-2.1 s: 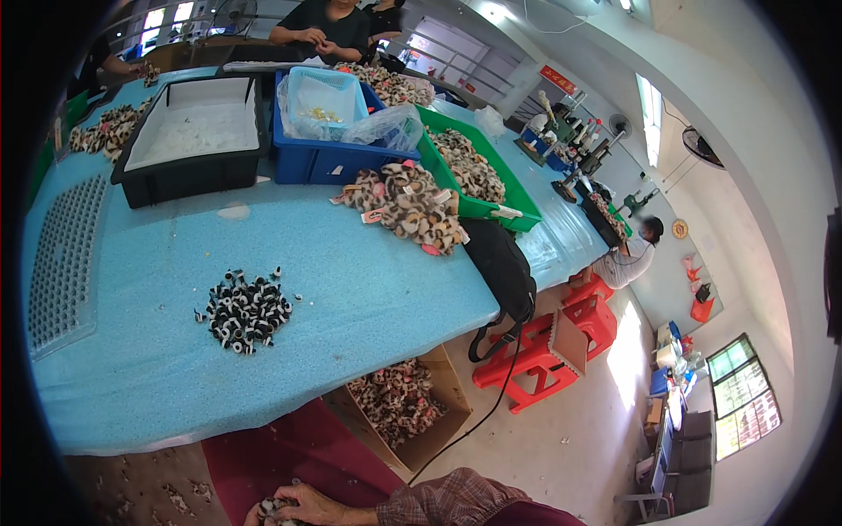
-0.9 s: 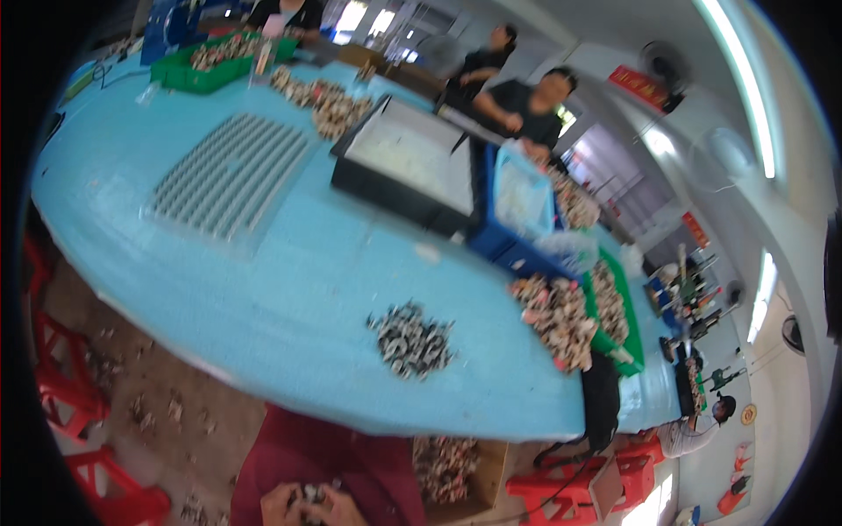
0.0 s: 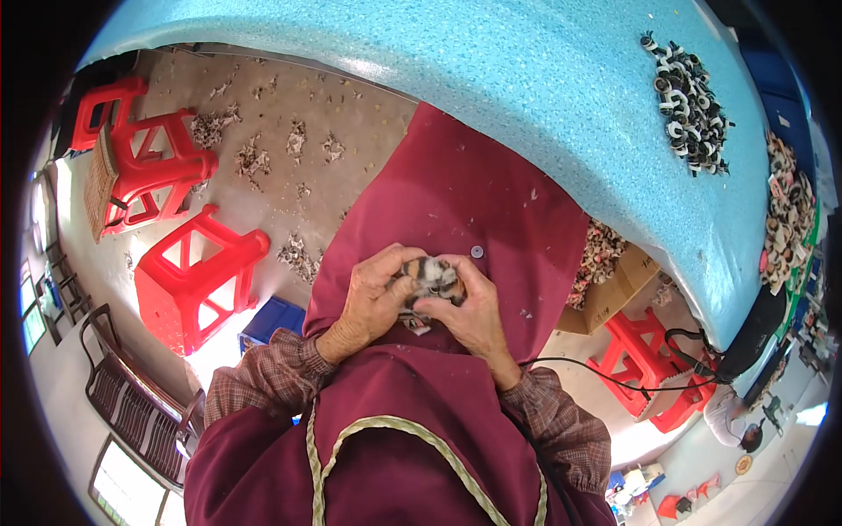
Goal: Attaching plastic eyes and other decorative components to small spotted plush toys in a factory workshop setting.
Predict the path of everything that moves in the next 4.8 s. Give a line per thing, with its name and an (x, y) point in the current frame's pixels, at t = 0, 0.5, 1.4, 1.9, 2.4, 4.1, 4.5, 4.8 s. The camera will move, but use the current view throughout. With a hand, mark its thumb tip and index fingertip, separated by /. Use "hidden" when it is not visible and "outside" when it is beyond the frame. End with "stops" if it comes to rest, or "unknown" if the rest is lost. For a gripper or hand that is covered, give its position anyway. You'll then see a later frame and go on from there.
spotted plush toy: (429, 287) (438, 320) (443, 348) (456, 357) (458, 331) hidden hidden hidden
spotted plush toy: hidden hidden hidden hidden hidden (771, 220) (796, 269) (678, 292)
left hand: (413, 279)/(420, 257) (426, 319)/(449, 302) (431, 317)/(456, 288) (444, 297)/(465, 280) (452, 290)/(470, 281) (463, 233)/(462, 238) (512, 266)/(512, 263) (631, 297)/(636, 267)
right hand: (414, 298)/(429, 266) (456, 281)/(453, 280) (462, 324)/(462, 323) (460, 344)/(462, 342) (494, 318)/(485, 321) (777, 229)/(783, 218) (805, 277)/(802, 262) (702, 312)/(696, 277)

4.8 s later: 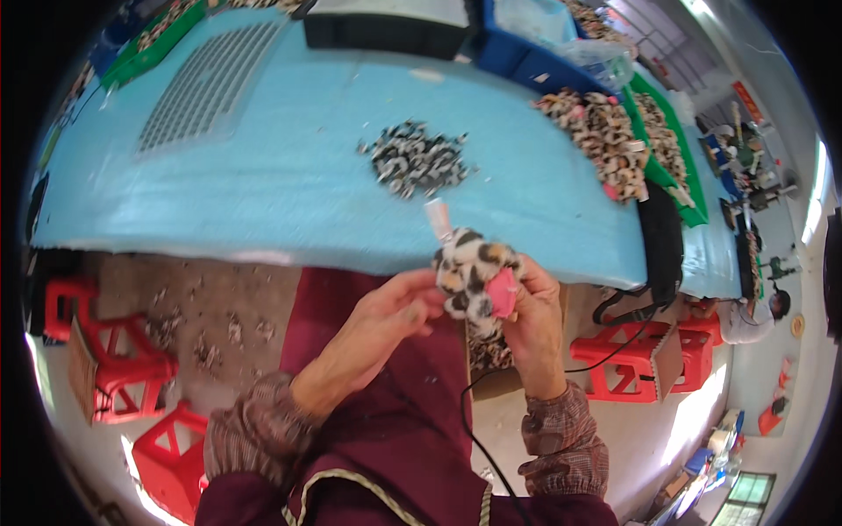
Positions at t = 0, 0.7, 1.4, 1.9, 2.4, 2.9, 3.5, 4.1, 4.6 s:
spotted plush toy: (474, 276) (407, 339) (397, 350) (402, 375) (388, 386) (394, 386) hidden hidden (352, 371)
left hand: (423, 304)/(438, 286) (394, 345)/(402, 318) (405, 360)/(385, 350) (390, 391)/(380, 389) (378, 393)/(370, 377) (390, 383)/(382, 386) (394, 384)/(387, 389) (377, 387)/(369, 376) (358, 364)/(338, 336)
right hand: (503, 272)/(488, 255) (432, 334)/(435, 333) (412, 356)/(416, 335) (396, 373)/(410, 353) (384, 402)/(386, 377) (390, 390)/(395, 371) (393, 396)/(391, 383) (377, 385)/(373, 371) (383, 374)/(370, 341)

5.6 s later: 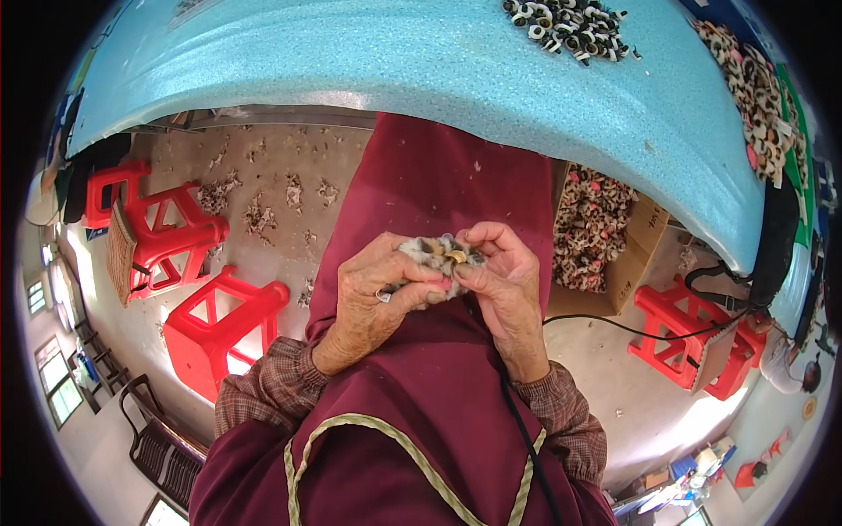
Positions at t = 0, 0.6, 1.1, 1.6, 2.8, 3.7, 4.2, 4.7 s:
spotted plush toy: (434, 266) (429, 266) (430, 265) (442, 266) (445, 283) (447, 273) (447, 277) (432, 254)
left hand: (440, 291)/(437, 276) (442, 301)/(435, 281) (444, 294)/(433, 280) (440, 278)/(440, 261) (434, 271)/(427, 276) (424, 255)/(426, 268) (429, 261)/(428, 271) (430, 254)/(427, 259)
right hand: (459, 271)/(470, 233) (464, 273)/(460, 260) (457, 274)/(460, 273) (453, 277)/(463, 268) (447, 298)/(463, 272) (458, 275)/(459, 249) (451, 279)/(464, 262) (447, 244)/(457, 234)

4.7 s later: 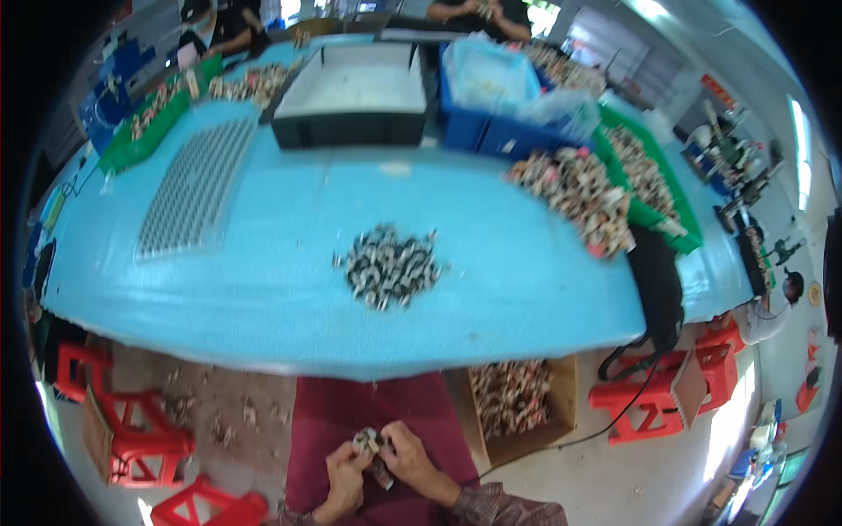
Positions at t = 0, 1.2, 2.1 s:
spotted plush toy: (371, 450) (383, 447) (388, 455)
left hand: (369, 450)/(367, 454) (386, 439)/(383, 428) (384, 449)/(372, 423)
right hand: (380, 439)/(385, 431) (389, 429)/(394, 427) (387, 456)/(389, 447)

